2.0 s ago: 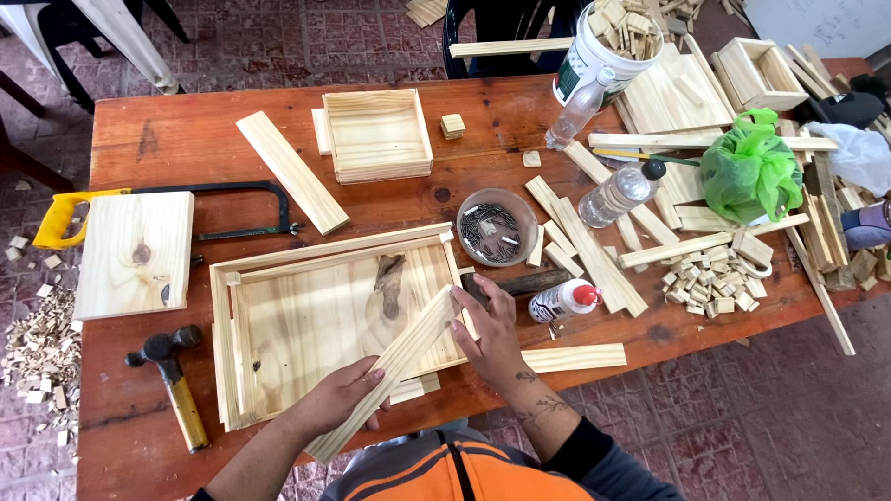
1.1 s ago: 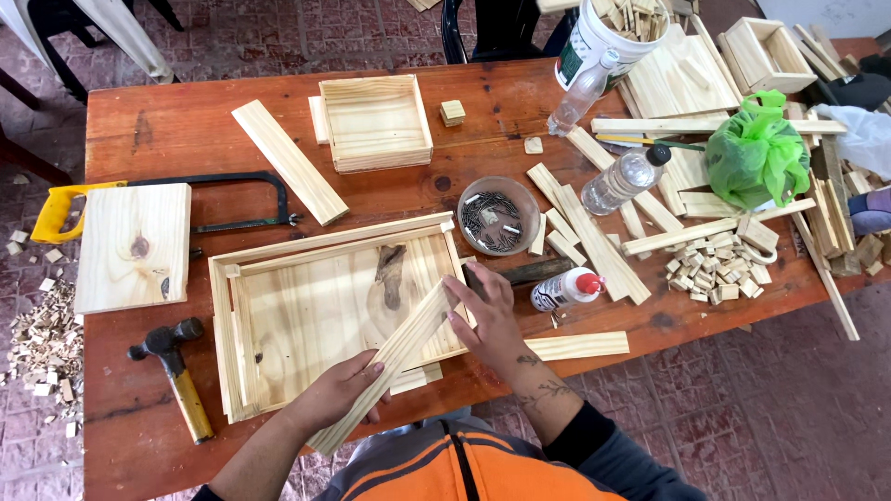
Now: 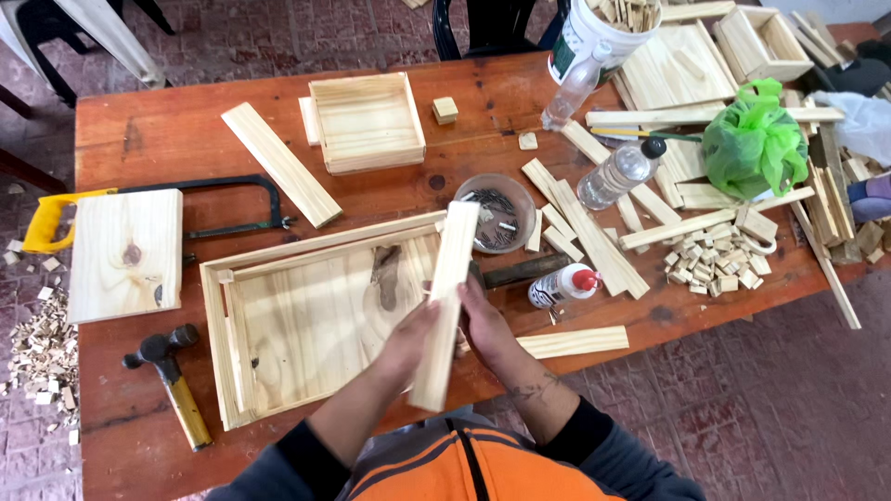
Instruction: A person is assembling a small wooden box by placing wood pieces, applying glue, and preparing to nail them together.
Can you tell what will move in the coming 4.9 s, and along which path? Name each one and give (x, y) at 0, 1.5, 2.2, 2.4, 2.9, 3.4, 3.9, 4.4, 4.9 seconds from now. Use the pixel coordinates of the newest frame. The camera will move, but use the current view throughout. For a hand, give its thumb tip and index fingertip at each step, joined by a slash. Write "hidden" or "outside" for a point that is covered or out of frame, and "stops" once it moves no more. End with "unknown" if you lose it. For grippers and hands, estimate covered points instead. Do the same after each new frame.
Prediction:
pine slat with glued end: (445, 306) (480, 288) (478, 288) (478, 286) (481, 286) (496, 291) (527, 329) (564, 336) (581, 336)
left hand: (434, 306)/(447, 304) (177, 282)/(186, 264) (193, 284)/(202, 265) (193, 285)/(201, 265) (191, 283)/(201, 265) (203, 272)/(206, 246) (382, 270)/(396, 258) (497, 288)/(507, 279) (538, 299)/(544, 289)
right hand: (460, 285)/(456, 262) (478, 276)/(475, 255) (475, 278)/(472, 257) (475, 276)/(473, 257) (476, 272)/(474, 254) (501, 276)/(496, 272) (541, 331)/(532, 324) (578, 325)/(572, 318) (615, 293)/(622, 262)

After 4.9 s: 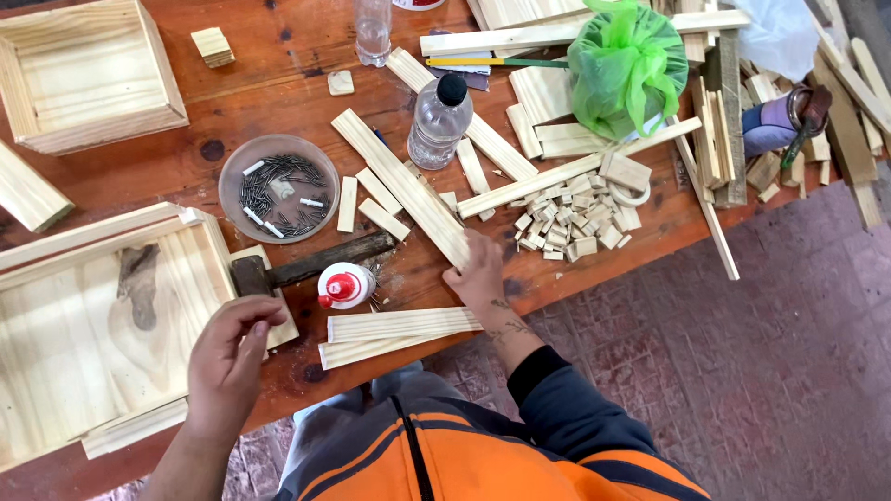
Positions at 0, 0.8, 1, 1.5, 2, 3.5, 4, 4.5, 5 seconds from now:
wide pale pine slat: (415, 202) (308, 166) (282, 179) (259, 183) (237, 180) (393, 259) (378, 257) stops
long pale pine slat: (390, 178) (402, 184) (401, 184) (413, 196) (416, 189) stops
left hand: (262, 324)/(279, 307) (304, 178)/(297, 160) (277, 186)/(268, 171) (254, 191)/(244, 176) (238, 193)/(225, 176) (176, 386)/(189, 361) (147, 439)/(161, 417) outside outside
right hand: (453, 271)/(464, 232) (434, 244)/(450, 215) (458, 252)/(458, 213) (467, 249)/(461, 216) (463, 257)/(473, 216) (434, 284)/(429, 248) (436, 257)/(444, 225) (264, 301)/(257, 287) (82, 368)/(83, 350)

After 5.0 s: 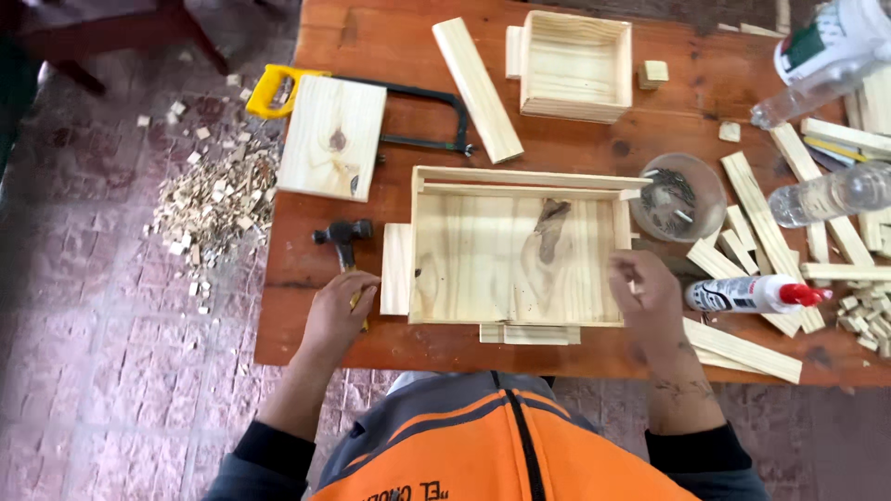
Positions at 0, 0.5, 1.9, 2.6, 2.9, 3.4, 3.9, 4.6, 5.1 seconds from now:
pine slat with glued end: (742, 351) (742, 351) (742, 351) (742, 351) (742, 351) (734, 348) (758, 333) (736, 327) (736, 327)
pine slat with striped grain: (724, 360) (724, 360) (724, 360) (724, 360) (724, 360) (724, 360) (724, 360) (726, 354) (791, 355)
wide pale pine slat: (731, 278) (731, 278) (745, 288) (767, 275) (774, 271) stops
left hand: (372, 287)/(378, 282) (486, 270)/(486, 274) (753, 320)/(729, 264) (725, 315)/(712, 285) (721, 316)/(718, 300) (695, 325)/(695, 310) (676, 339)/(674, 311) (676, 356)/(679, 329) (699, 311)/(707, 294)
right hand: (615, 271)/(610, 259) (645, 324)/(639, 309) (784, 334)/(793, 322) (775, 328)/(788, 299) (764, 324)/(765, 297) (741, 369)/(742, 327) (765, 356)/(763, 316) (723, 373)/(723, 347) (788, 380)/(797, 350)

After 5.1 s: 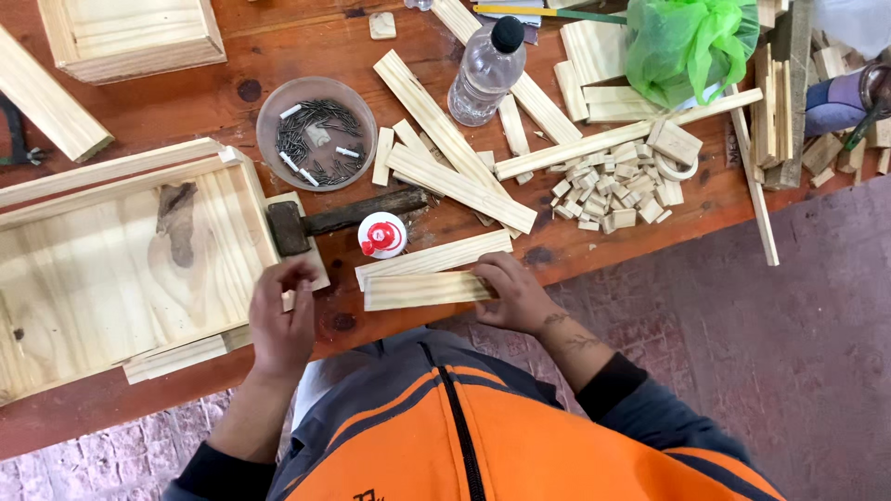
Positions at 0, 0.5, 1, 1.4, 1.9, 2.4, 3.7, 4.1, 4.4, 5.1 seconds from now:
pine slat with striped grain: (439, 288) (273, 259) (208, 256) (200, 238) (183, 236) (164, 235) (198, 223) (182, 220) stops
left hand: (302, 282)/(305, 259) (275, 286)/(293, 253) (130, 326)/(143, 288) outside outside outside (216, 162)/(221, 140) (203, 149)/(210, 151) (217, 150)/(222, 136) (241, 145)/(246, 146)
right hand: (476, 302)/(469, 271) (373, 287)/(342, 254) (293, 283)/(290, 235) (284, 237)/(284, 223) (275, 236)/(279, 215) (266, 234)/(271, 213) (285, 228)/(287, 207) (275, 226)/(278, 204) stops

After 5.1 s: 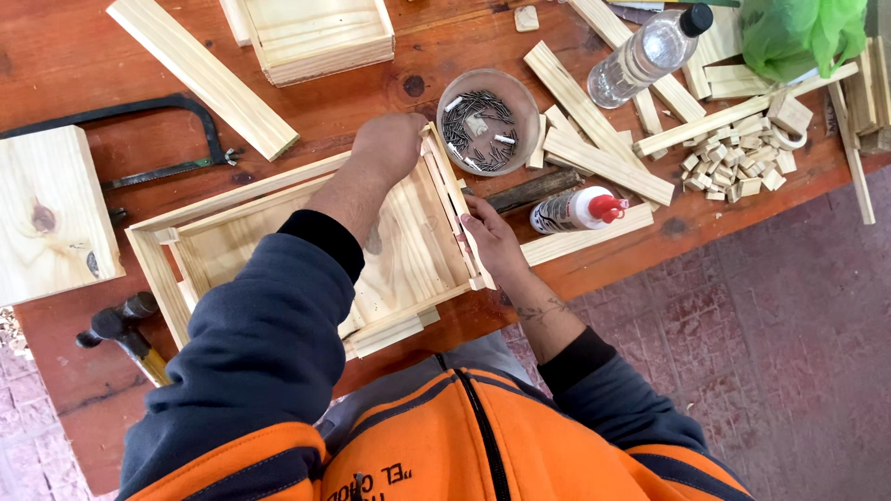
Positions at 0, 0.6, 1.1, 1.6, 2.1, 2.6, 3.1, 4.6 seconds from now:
left hand: (418, 139)/(417, 140) (420, 138)/(416, 141) (420, 139)/(417, 139) (422, 147)/(413, 128) (171, 138)/(181, 118) (138, 236)/(150, 216) (145, 232)/(151, 219) (316, 184)/(312, 152)
right hand: (467, 217)/(460, 196) (465, 216)/(458, 197) (465, 213)/(458, 191) (466, 213)/(459, 191) (466, 206)/(466, 191) (458, 205)/(459, 184) stops

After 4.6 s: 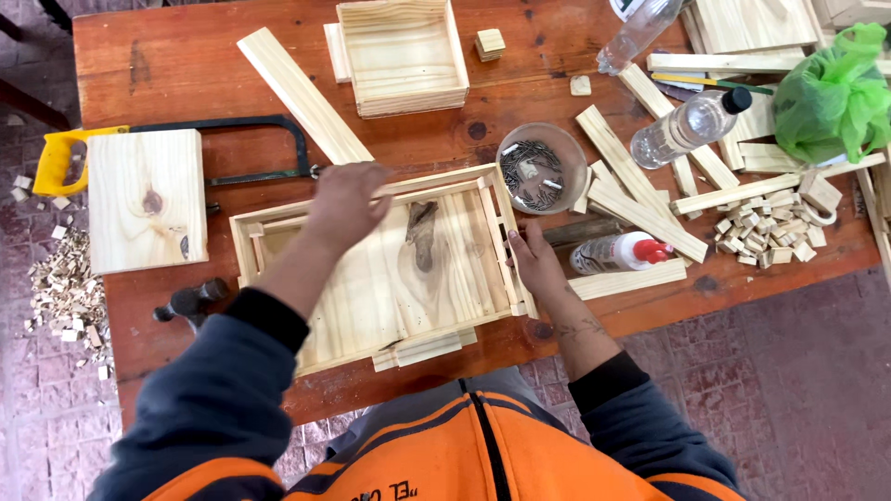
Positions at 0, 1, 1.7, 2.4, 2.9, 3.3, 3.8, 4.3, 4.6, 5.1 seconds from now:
pine slat with striped grain: (514, 239) (518, 240) (517, 240) (517, 239) (518, 241) (517, 241) (517, 240) (519, 242) (527, 242) (559, 237)
left hand: (391, 201)/(393, 173) (433, 198)/(447, 171) (433, 199)/(449, 170) (429, 198)/(447, 172) (426, 192)/(447, 174) (430, 199)/(446, 173) (430, 191)/(439, 173) (435, 194)/(437, 171) (479, 196)/(485, 179) (563, 247)/(572, 241)
right hand: (515, 232)/(512, 230) (513, 231)/(510, 229) (511, 232)/(507, 230) (513, 232)/(508, 229) (513, 232)/(509, 228) (512, 232)/(507, 228) (511, 233)/(512, 228) (511, 233)/(514, 222) (532, 253)/(537, 238) (645, 290)/(632, 288)

